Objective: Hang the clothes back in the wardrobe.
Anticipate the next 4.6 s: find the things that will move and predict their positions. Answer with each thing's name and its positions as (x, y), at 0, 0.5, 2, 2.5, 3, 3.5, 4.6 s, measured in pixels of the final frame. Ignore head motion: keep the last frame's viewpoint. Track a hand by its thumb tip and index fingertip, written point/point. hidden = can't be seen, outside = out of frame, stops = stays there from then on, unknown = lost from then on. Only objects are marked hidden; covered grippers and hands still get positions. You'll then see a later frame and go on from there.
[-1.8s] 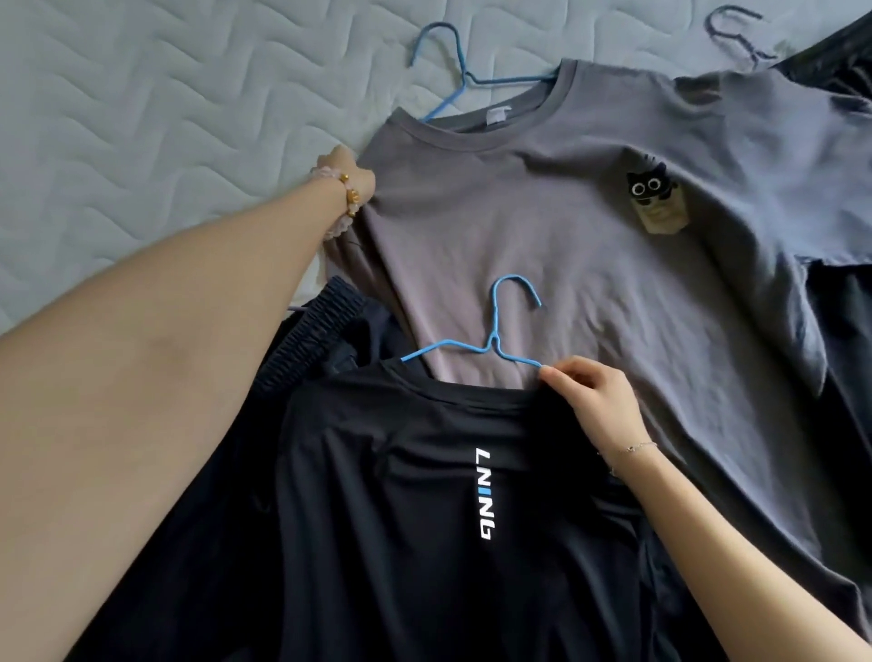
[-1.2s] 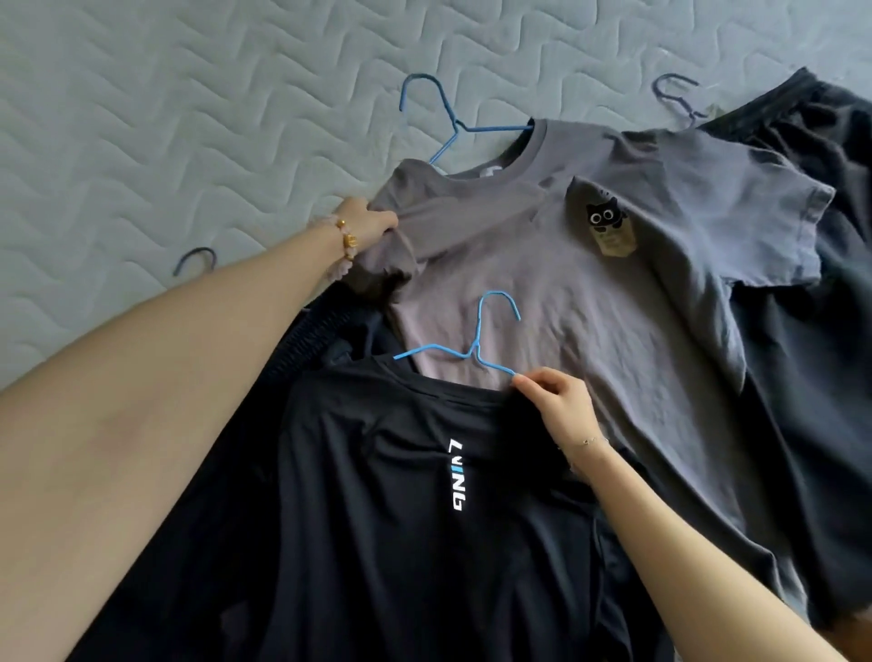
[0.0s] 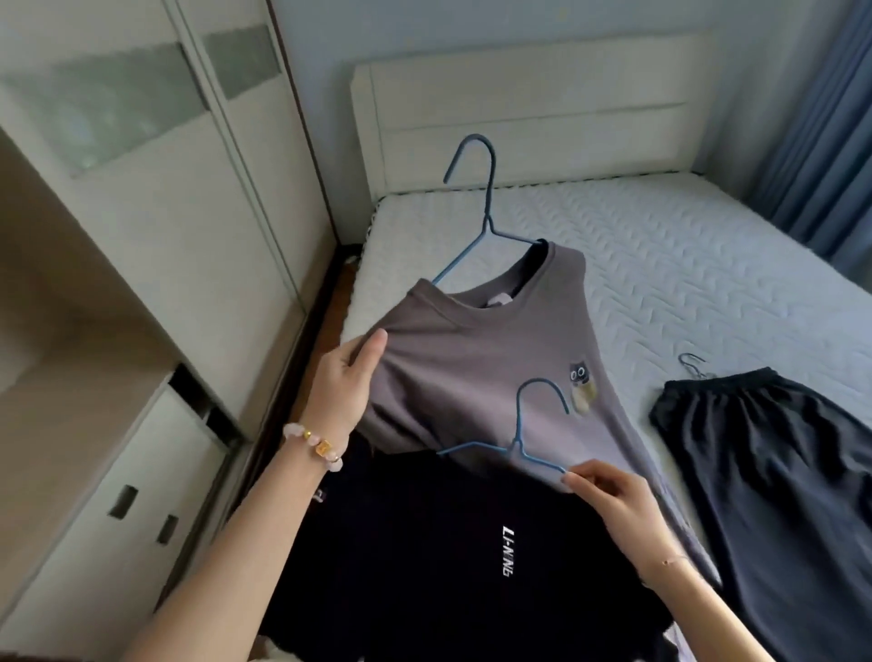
gray cat T-shirt on blue hanger: (504, 382) outside outside outside outside outside outside
black Li-Ning T-shirt on blue hanger: (484, 573) outside outside outside outside outside outside
left hand: (381, 329)/(392, 347) outside outside outside outside outside outside
right hand: (560, 478)/(563, 493) (307, 638)/outside outside outside outside outside outside

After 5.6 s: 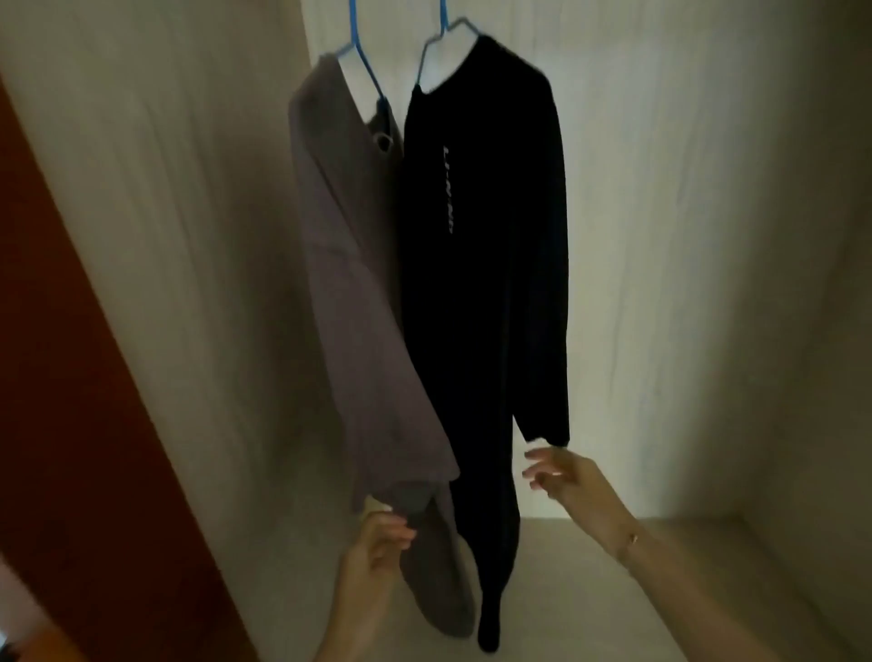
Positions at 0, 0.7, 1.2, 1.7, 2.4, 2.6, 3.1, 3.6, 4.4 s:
left hand: (396, 540)/(411, 518) outside outside outside unknown
right hand: (536, 469)/(520, 452) outside unknown

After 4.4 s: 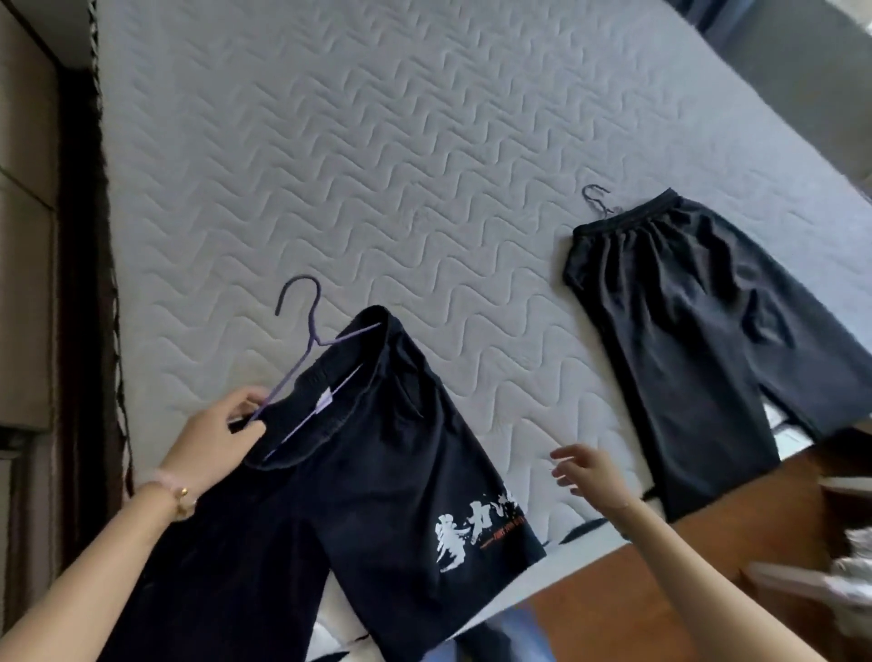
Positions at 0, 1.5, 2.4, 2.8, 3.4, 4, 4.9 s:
navy printed shorts on purple hanger: (327, 505) (693, 443) (629, 415) (637, 412) (666, 401) (753, 420) (687, 429)
black trousers on purple hanger: (708, 334) (708, 334) (673, 328) (665, 336) (710, 318) (703, 361) (689, 379)
left hand: (257, 427)/(275, 413) (704, 323)/(721, 322) (722, 343)/(725, 340) (725, 344)/(727, 340) (741, 336)/(754, 338) (832, 377)/(860, 380) (771, 383)/(788, 381)
right hand: (568, 471)/(552, 462) (850, 357)/(839, 349) (696, 221)/(678, 209) (688, 219)/(679, 211) (736, 208)/(725, 214) (780, 306)/(766, 299) (726, 321)/(717, 322)

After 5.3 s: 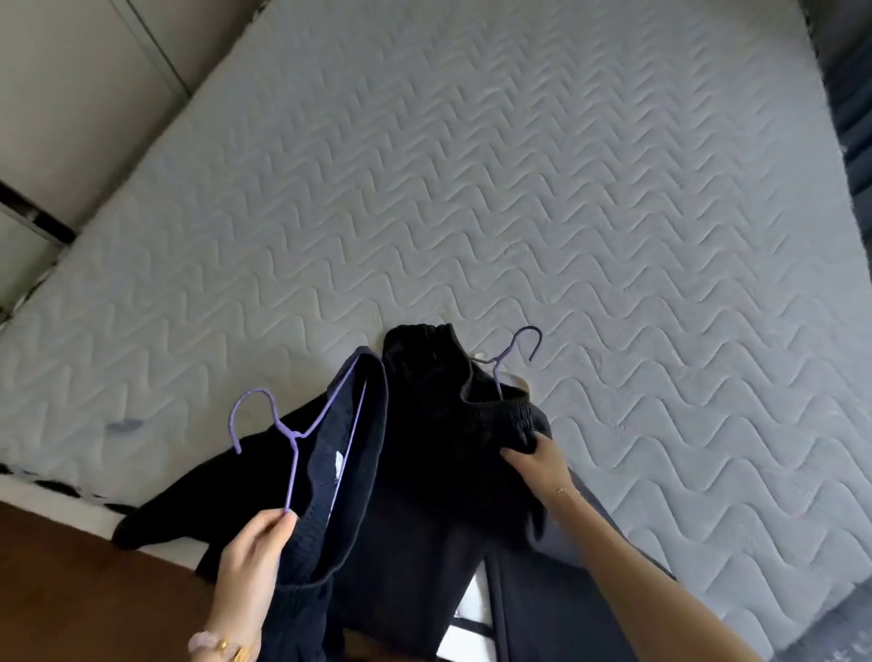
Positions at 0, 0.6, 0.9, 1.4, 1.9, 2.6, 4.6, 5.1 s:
navy printed shorts on purple hanger: (272, 498) outside outside hidden outside outside hidden hidden
black trousers on purple hanger: (470, 512) (215, 590) outside outside outside outside outside outside
left hand: (292, 511)/(299, 520) outside outside unknown
right hand: (502, 451)/(504, 444) (107, 482)/(132, 448) outside unknown

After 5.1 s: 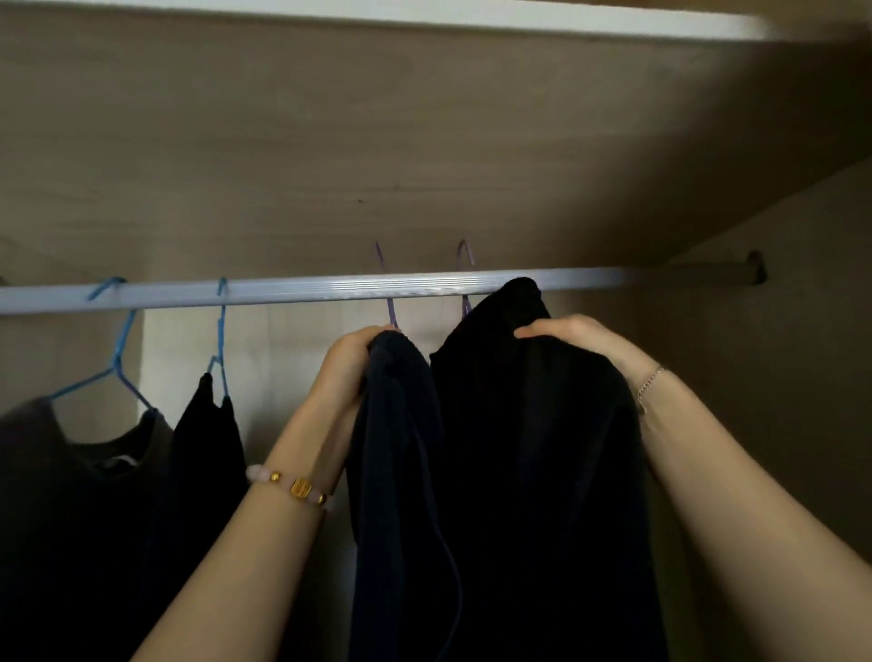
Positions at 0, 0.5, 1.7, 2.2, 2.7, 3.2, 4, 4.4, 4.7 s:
navy printed shorts on purple hanger: hidden (380, 550) outside outside outside outside (318, 642) outside outside
black trousers on purple hanger: (545, 491) (553, 538) (649, 657) (648, 653) (572, 651) (548, 628) (531, 594) (520, 557) (532, 565)
right hand: (509, 332)/(518, 341) (515, 403)/(514, 415) (616, 508)/(613, 503) (592, 497)/(592, 467) (530, 426)/(527, 423) (525, 423)/(513, 421) (519, 415)/(515, 425) (505, 354)/(498, 354) (514, 354)/(505, 354)

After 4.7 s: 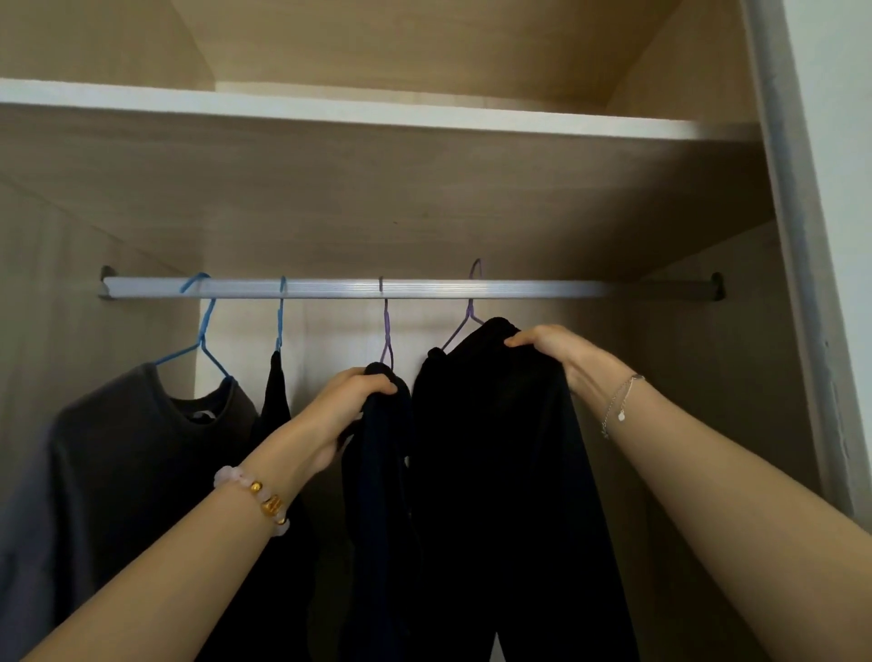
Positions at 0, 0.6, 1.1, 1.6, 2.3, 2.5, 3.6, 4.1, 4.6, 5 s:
black Li-Ning T-shirt on blue hanger: (279, 580) (279, 580) (279, 580) (279, 580) (279, 580) (279, 580) hidden hidden hidden (180, 582)
navy printed shorts on purple hanger: (377, 519) (358, 556) (381, 647) outside outside stops
black trousers on purple hanger: (511, 498) (533, 577) outside hidden hidden outside hidden hidden hidden (422, 614)
left hand: (397, 387)/(398, 385) (372, 391)/(381, 386) (404, 407)/(404, 393) (412, 428)/(402, 421) (328, 480)/(342, 458) (195, 469)/(230, 454) unknown
right hand: (507, 347)/(501, 347) (524, 461)/(525, 465) outside outside outside outside unknown

